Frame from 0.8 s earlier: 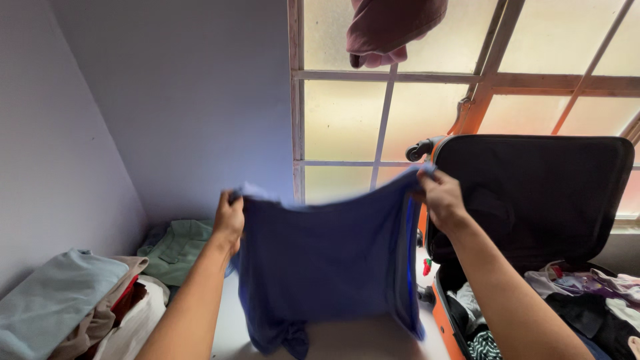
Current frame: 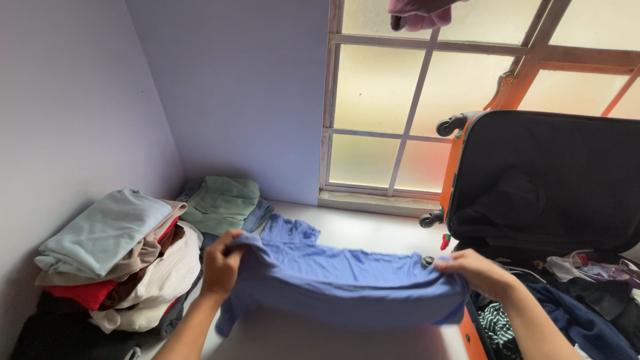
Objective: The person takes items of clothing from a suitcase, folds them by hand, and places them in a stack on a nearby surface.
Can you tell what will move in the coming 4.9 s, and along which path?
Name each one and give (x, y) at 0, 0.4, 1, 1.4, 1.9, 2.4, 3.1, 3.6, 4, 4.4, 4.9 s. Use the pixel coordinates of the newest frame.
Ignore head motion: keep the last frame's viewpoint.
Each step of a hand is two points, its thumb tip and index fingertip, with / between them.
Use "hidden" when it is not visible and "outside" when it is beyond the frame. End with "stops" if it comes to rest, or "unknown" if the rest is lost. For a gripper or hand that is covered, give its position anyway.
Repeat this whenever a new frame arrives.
blue t-shirt: (342, 280) (346, 284) (336, 272) (320, 270) (330, 265) (333, 225) (343, 281) (365, 177) (356, 245) (341, 271) (341, 272)
left hand: (243, 241)/(248, 232) (275, 233)/(282, 225) (292, 259)/(278, 246) (280, 242)/(273, 240) (278, 216)/(273, 213) (263, 208)/(267, 204) (297, 312)/(297, 300) (326, 129)/(328, 118) (313, 245)/(323, 230) (314, 252)/(308, 232) (329, 312)/(330, 308)
right hand: (436, 263)/(434, 274) (427, 268)/(427, 272) (382, 276)/(383, 249) (382, 280)/(388, 268) (428, 274)/(425, 272) (402, 254)/(401, 245) (314, 270)/(314, 276) (405, 120)/(401, 119) (399, 242)/(390, 239) (369, 251)/(375, 240) (365, 310)/(364, 308)

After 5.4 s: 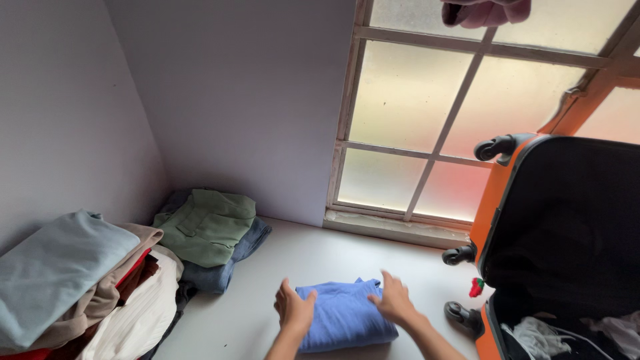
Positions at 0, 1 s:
blue t-shirt: (345, 316) (58, 232)
left hand: (315, 293)/(289, 280) outside
right hand: (370, 298)/(385, 272) (120, 197)/(127, 157)

